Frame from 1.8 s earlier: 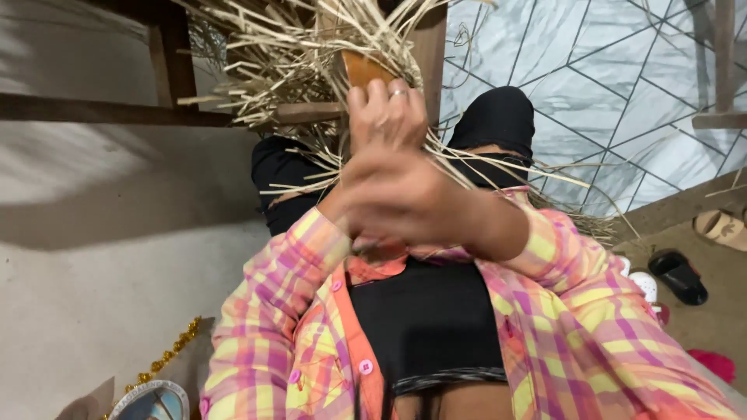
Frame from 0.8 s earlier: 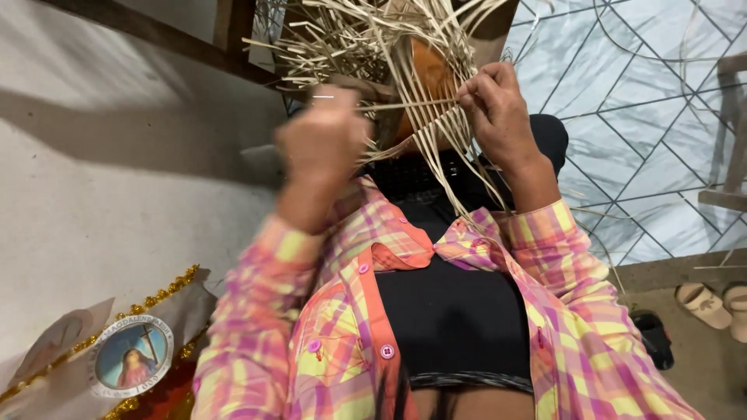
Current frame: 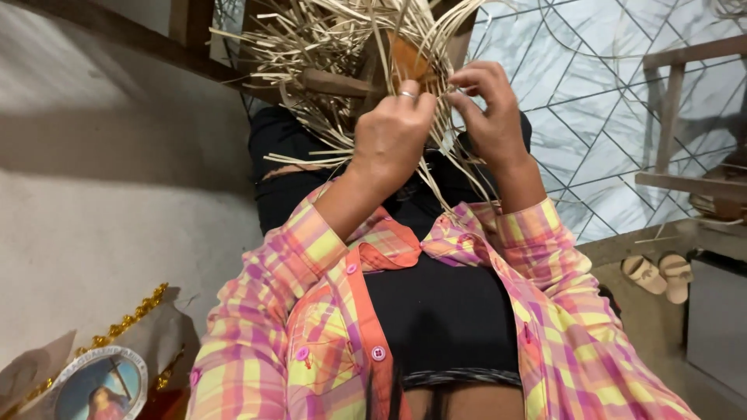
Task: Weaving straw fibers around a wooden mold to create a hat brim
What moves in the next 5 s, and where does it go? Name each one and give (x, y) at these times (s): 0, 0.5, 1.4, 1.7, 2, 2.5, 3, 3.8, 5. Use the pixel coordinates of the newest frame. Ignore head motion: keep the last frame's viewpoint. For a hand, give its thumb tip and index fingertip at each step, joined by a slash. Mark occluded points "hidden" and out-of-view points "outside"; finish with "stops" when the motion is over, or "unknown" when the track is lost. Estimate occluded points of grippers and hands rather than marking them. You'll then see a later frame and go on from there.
partly woven straw hat with loose strands: (426, 76) (434, 92) (418, 88) (416, 91) (418, 91) (416, 97) (416, 96) (425, 97) (432, 91)
left hand: (413, 110)/(417, 105) (414, 130)/(399, 147) (407, 133)/(394, 140) (406, 131)/(390, 139) (401, 124)/(396, 101) (398, 134)/(387, 127) (402, 141)/(386, 142) (400, 138)/(374, 140) (394, 134)/(372, 135)
right hand: (449, 97)/(450, 82) (446, 119)/(455, 98) (418, 93)/(412, 76) (432, 98)/(422, 88) (421, 97)/(424, 98) (420, 125)/(418, 111) (410, 106)/(413, 104) (424, 111)/(428, 101) (418, 120)/(413, 128)

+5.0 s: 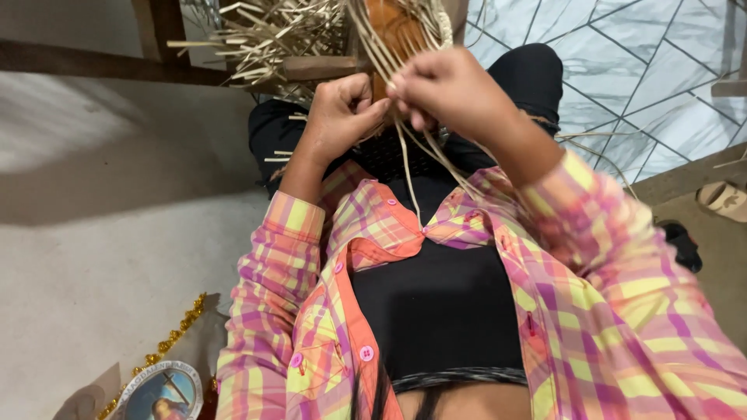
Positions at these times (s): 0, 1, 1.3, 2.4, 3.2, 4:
partly woven straw hat with loose strands: (411, 49) (418, 64) (413, 58) (401, 53) (414, 62) (402, 53)
right hand: (397, 88)/(394, 99) (452, 70)/(443, 107) (441, 67)/(436, 75) (400, 95)/(392, 86) (420, 133)/(424, 132) (397, 72)/(393, 51)

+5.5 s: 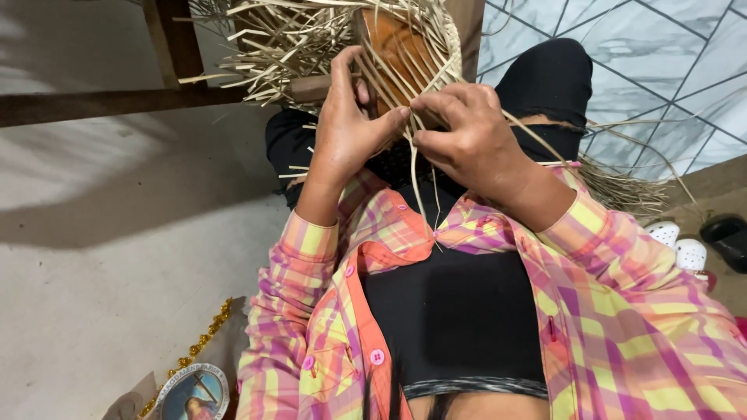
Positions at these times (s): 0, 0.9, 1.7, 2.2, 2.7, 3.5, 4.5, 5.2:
partly woven straw hat with loose strands: (423, 70) (416, 50) (429, 62) (419, 60) (415, 49) (421, 60) (413, 57) (412, 56)
left hand: (403, 115)/(360, 51) (409, 102)/(382, 17) (400, 109)/(388, 13) (418, 100)/(382, 12) (397, 105)/(404, 14) (411, 102)/(378, 9) (427, 81)/(388, 10) (419, 103)/(386, 13)
right hand: (422, 142)/(425, 137) (403, 96)/(404, 100) (430, 137)/(431, 134) (426, 106)/(424, 107) (421, 89)/(407, 74) (425, 108)/(424, 94) (425, 81)/(405, 82) (401, 60)/(409, 57)

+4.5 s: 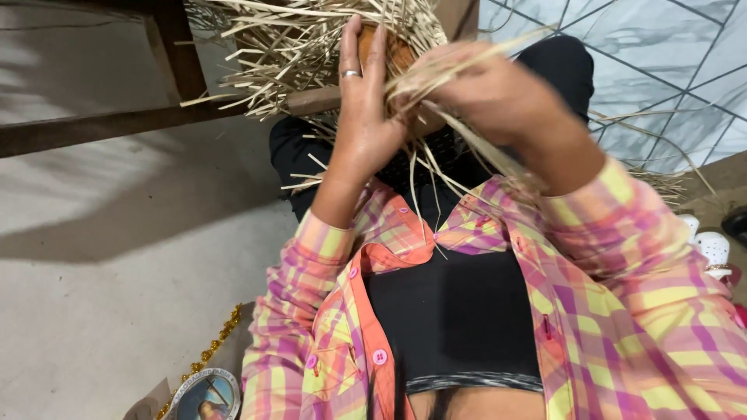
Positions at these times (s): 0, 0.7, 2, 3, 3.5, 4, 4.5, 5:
left hand: (425, 87)/(383, 20) (419, 108)/(382, 23) (410, 101)/(384, 27) (426, 91)/(379, 26) (412, 101)/(377, 24) (417, 101)/(380, 26) (419, 100)/(402, 22) (430, 83)/(381, 30)
right hand: (419, 90)/(400, 91) (397, 69)/(404, 66) (432, 114)/(429, 109) (445, 108)/(452, 95) (440, 115)/(451, 104) (419, 83)/(424, 79) (425, 82)/(419, 48) (436, 122)/(435, 105)

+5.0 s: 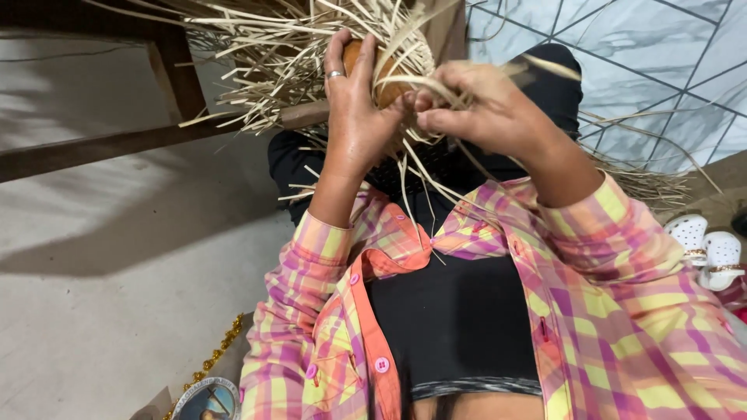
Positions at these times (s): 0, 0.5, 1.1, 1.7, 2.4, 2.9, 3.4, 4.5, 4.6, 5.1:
partly woven straw hat with loose strands: (406, 68) (409, 71) (407, 64) (417, 59) (408, 57) (411, 59) (421, 67) (427, 55) stops
left hand: (421, 88)/(371, 37) (414, 95)/(376, 37) (410, 101)/(402, 30) (419, 93)/(381, 43) (408, 96)/(385, 43) (414, 100)/(395, 29) (411, 96)/(379, 38) (425, 85)/(395, 35) (424, 90)/(394, 29) (428, 95)/(394, 26)
right hand: (426, 126)/(425, 109) (423, 98)/(425, 92) (413, 90)/(414, 78) (438, 103)/(435, 94) (419, 78)/(412, 72) (418, 72)/(408, 47) (447, 110)/(445, 95) (425, 73)/(430, 57) (438, 58)/(435, 36) (434, 60)/(419, 36)

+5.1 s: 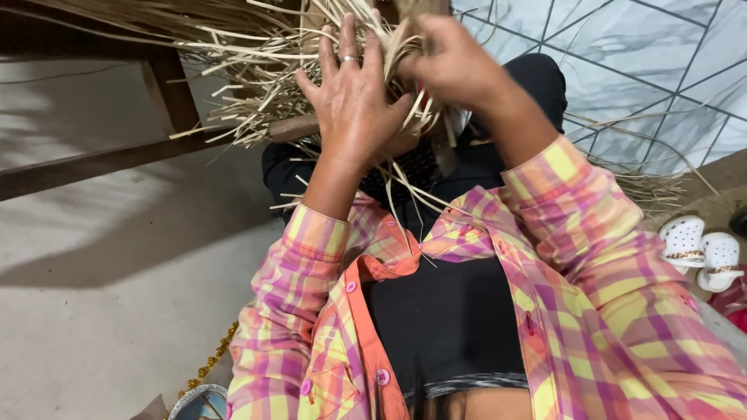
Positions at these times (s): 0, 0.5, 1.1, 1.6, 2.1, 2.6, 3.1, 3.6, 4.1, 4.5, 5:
partly woven straw hat with loose strands: (402, 58) (398, 60) (391, 84) (381, 89) (379, 77) (382, 63) (384, 61) (388, 90) (401, 86) (402, 91) (410, 74)
left hand: (407, 101)/(370, 34) (398, 94)/(366, 27) (307, 9)/(266, 7) (293, 101)/(268, 83) (437, 124)/(448, 75) (429, 88)/(431, 54) (444, 106)/(432, 66) (371, 166)/(364, 154) (380, 154)/(371, 159) (370, 171)/(358, 163) (473, 137)/(463, 84)
right hand: (409, 66)/(394, 43) (479, 7)/outside (443, 153)/(454, 152) (422, 107)/(427, 107) (480, 111)/(464, 110) (445, 85)/(443, 73) outside (418, 91)/(415, 84) (378, 153)/(407, 146) (410, 131)/(422, 133) (456, 65)/(436, 61)

